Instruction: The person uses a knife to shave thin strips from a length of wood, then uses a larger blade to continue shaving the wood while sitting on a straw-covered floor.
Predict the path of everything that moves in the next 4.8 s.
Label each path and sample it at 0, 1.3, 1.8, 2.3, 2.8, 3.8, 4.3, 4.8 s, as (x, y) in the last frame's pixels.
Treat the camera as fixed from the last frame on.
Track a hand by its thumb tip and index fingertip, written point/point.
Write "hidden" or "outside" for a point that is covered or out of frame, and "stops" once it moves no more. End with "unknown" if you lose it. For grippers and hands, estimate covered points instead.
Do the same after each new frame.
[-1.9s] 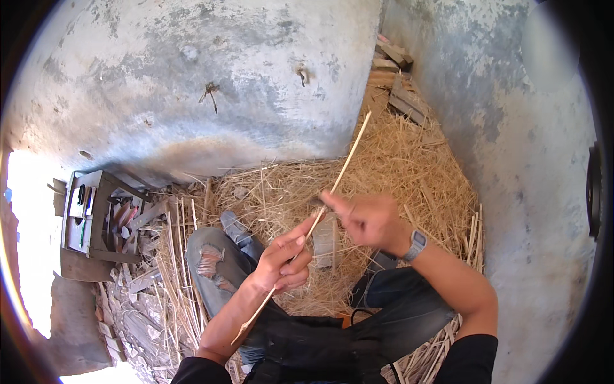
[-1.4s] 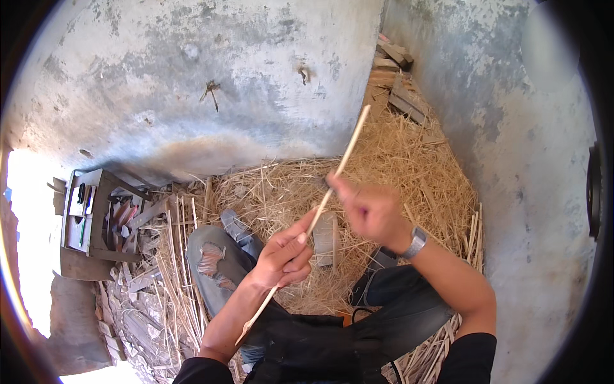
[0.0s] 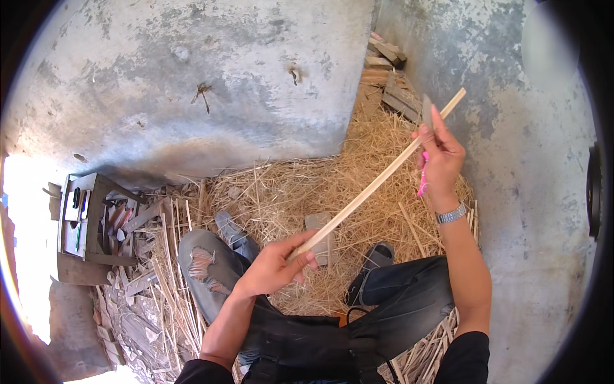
long bamboo strip: (376, 183) (364, 153) (366, 153) (364, 162) (370, 138) (370, 152) (372, 154) (364, 147)
small pink-handled knife: (426, 146) hidden hidden (308, 228) (407, 158) (369, 168) (350, 189) (333, 194)
left hand: (314, 254)/(318, 230) (299, 239)/(317, 231) (305, 239)/(322, 228) (304, 236)/(320, 230) (310, 238)/(318, 217) (320, 242)/(319, 213) (314, 252)/(322, 226) (315, 246)/(324, 221)
right hand: (422, 128)/(429, 108) (350, 187)/(333, 172) (334, 212)/(313, 204) (332, 232)/(307, 215) (403, 141)/(400, 132) (359, 177)/(361, 167) (358, 193)/(347, 171) (346, 203)/(331, 182)

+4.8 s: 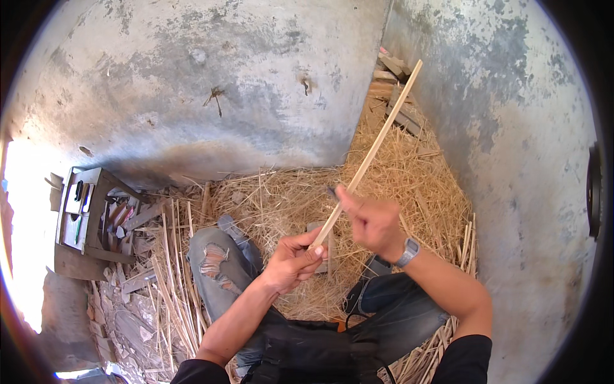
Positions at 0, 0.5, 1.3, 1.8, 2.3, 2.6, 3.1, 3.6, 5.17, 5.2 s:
long bamboo strip: (370, 156) (373, 149) (395, 159) (426, 212) (471, 343) hidden hidden (557, 317) (459, 169) (448, 163)
small pink-handled knife: (341, 200) (312, 231) (401, 207) outside outside outside (456, 371) (453, 338) (438, 234) (432, 236)
left hand: (321, 249)/(330, 226) (317, 248)/(328, 235) (163, 257)/(163, 244) (229, 364)/(210, 368) (210, 353)/(195, 366) (211, 354)/(194, 362) (238, 352)/(214, 351) (220, 365)/(206, 368) (206, 347)/(202, 338) (199, 336)/(197, 328)
right hand: (352, 209)/(339, 188) (328, 236)/(312, 219) (393, 170)/(395, 154) unknown

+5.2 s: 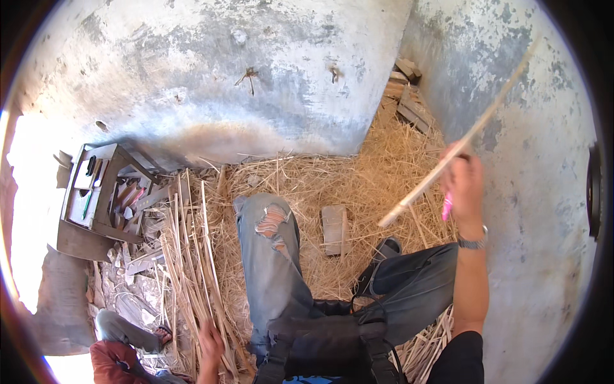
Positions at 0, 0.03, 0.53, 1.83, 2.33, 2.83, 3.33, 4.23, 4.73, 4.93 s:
long bamboo strip: (464, 141) (454, 137) (387, 89) (354, 140) (346, 148) (330, 171) (332, 174) (322, 172) (314, 173) (322, 172)
small pink-handled knife: (449, 197) (443, 201) (402, 153) (358, 221) stops
large dark machete: hidden hidden (236, 43) (342, 187) (376, 244) (337, 235) (343, 236) (338, 233) (338, 245) (369, 212)
left hand: (213, 329)/(209, 320) (207, 316)/(206, 308) (328, 25)/outside (355, 128)/(357, 143) (349, 154)/(346, 151) (335, 181)/(334, 178) (333, 183)/(334, 180) (326, 185)/(328, 182) (322, 183)/(322, 181) (327, 184)/(328, 182)
right hand: (451, 158)/(444, 154) (441, 159)/(434, 154) (384, 145)/(366, 128) (330, 218)/(332, 211) (363, 250)/(363, 246) (336, 249)/(340, 240) (342, 252)/(347, 242) (340, 246)/(331, 258) (341, 254)/(331, 266) (366, 229)/(351, 238)

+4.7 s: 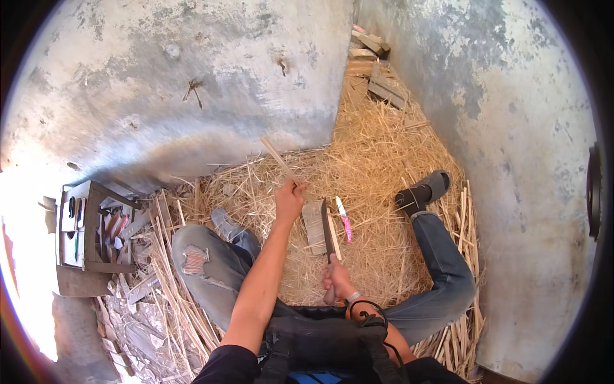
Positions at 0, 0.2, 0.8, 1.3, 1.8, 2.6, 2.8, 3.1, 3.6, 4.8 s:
long bamboo strip: (291, 176) (299, 174) (296, 173) (287, 173) (291, 173) (291, 172) (291, 170) (299, 168) (305, 168) (300, 165)
large dark machete: (328, 245) (353, 209) (340, 232) (330, 247) (335, 237) (331, 250) (334, 236) (334, 235) (336, 228) (330, 254)
left hand: (300, 185)/(300, 183) (306, 185)/(307, 183) (304, 186)/(304, 183) (298, 183)/(294, 182) (300, 181)/(297, 171) (302, 182)/(297, 180) (306, 184)/(301, 183) (310, 186)/(306, 184) (312, 185)/(307, 181) (307, 189)/(306, 187)
right hand: (332, 254)/(324, 267) (352, 229)/(338, 240) (329, 255)/(327, 266) (334, 259)/(330, 273) (334, 258)/(333, 269) (332, 263)/(330, 278) (334, 257)/(330, 269) (339, 250)/(331, 264) (340, 244)/(334, 261) (337, 266)/(336, 280)

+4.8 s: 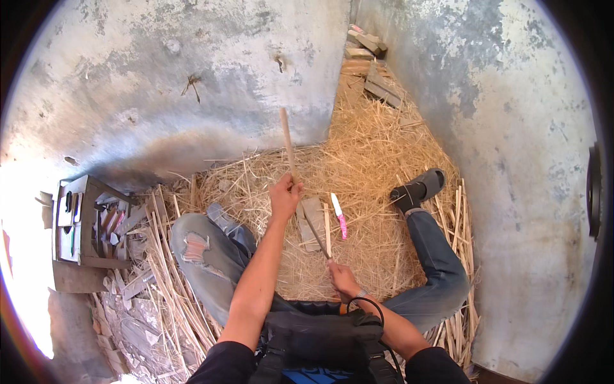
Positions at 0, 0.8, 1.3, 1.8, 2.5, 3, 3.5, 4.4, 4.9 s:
long bamboo strip: (292, 160) (299, 163) (285, 173) (299, 176) (284, 182) (285, 177) (290, 174) (286, 169) (291, 176)
large dark machete: (322, 249) (331, 235) (324, 242) (325, 241) (327, 228) (322, 245) stops
right hand: (330, 261)/(328, 275) (338, 249)/(332, 265) (328, 251)/(323, 265) (330, 252)/(328, 267) (332, 238)/(326, 253) (326, 255)/(323, 270) (334, 248)/(331, 254) (325, 246)/(323, 262) (324, 250)/(320, 264)

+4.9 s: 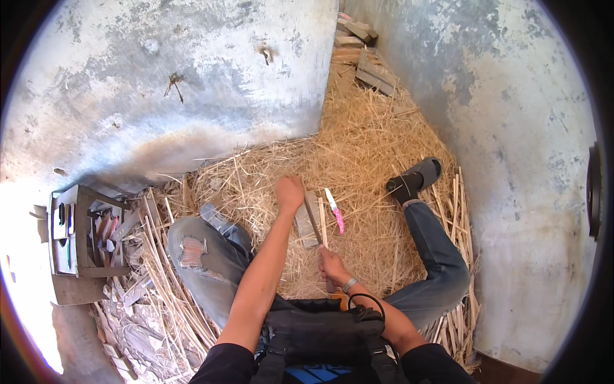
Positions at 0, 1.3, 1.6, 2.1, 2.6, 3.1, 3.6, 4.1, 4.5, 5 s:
long bamboo strip: (286, 173) (269, 172) (259, 183) (281, 176) (271, 178) (268, 182) (266, 175) (258, 189) (233, 206) (244, 203)
large dark machete: (319, 238) (322, 205) (311, 243) (315, 236) (321, 227) (327, 218) (338, 205) (314, 242) (335, 196) (324, 237)
left hand: (295, 176)/(295, 183) (282, 184)/(280, 192) (274, 187)/(274, 196) (297, 187)/(296, 195) (286, 187)/(286, 198) (284, 190)/(285, 197) (281, 181)/(281, 190) (273, 189)/(275, 192) (255, 202)/(259, 200) (265, 200)/(269, 198)
right hand: (323, 247)/(319, 261) (325, 231)/(319, 246) (317, 253)/(316, 269) (326, 251)/(328, 259) (321, 251)/(326, 263) (329, 245)/(327, 255) (339, 234)/(331, 246) (317, 251)/(316, 266) (333, 228)/(325, 240) (331, 244)/(326, 259)

